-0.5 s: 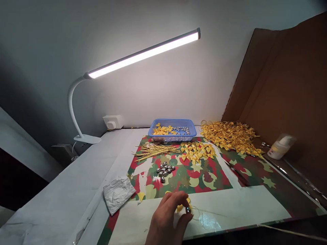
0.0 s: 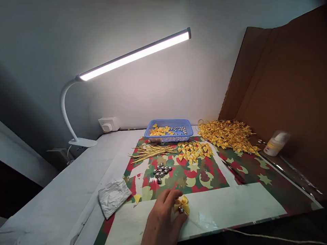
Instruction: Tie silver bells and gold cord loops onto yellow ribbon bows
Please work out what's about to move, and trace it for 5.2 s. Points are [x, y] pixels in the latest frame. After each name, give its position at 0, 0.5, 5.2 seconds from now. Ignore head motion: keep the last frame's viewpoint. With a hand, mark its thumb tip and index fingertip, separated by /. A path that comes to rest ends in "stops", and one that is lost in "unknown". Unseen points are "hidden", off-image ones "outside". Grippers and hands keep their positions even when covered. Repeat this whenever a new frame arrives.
yellow ribbon bow: [183, 203] [185, 207] [187, 209]
silver bell: [180, 210] [182, 232] [182, 232]
needle with pale thread: hidden [199, 202] [186, 218]
left hand: [180, 213]/[184, 198] [176, 204]/[180, 206] [178, 209]/[185, 215]

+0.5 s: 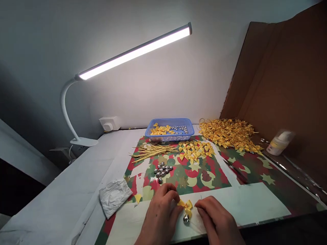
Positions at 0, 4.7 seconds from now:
needle with pale thread: [200, 203] [187, 219]
left hand: [177, 204]/[180, 206] [179, 210]/[186, 217]
right hand: [201, 206]/[194, 212] [190, 203]/[192, 208]

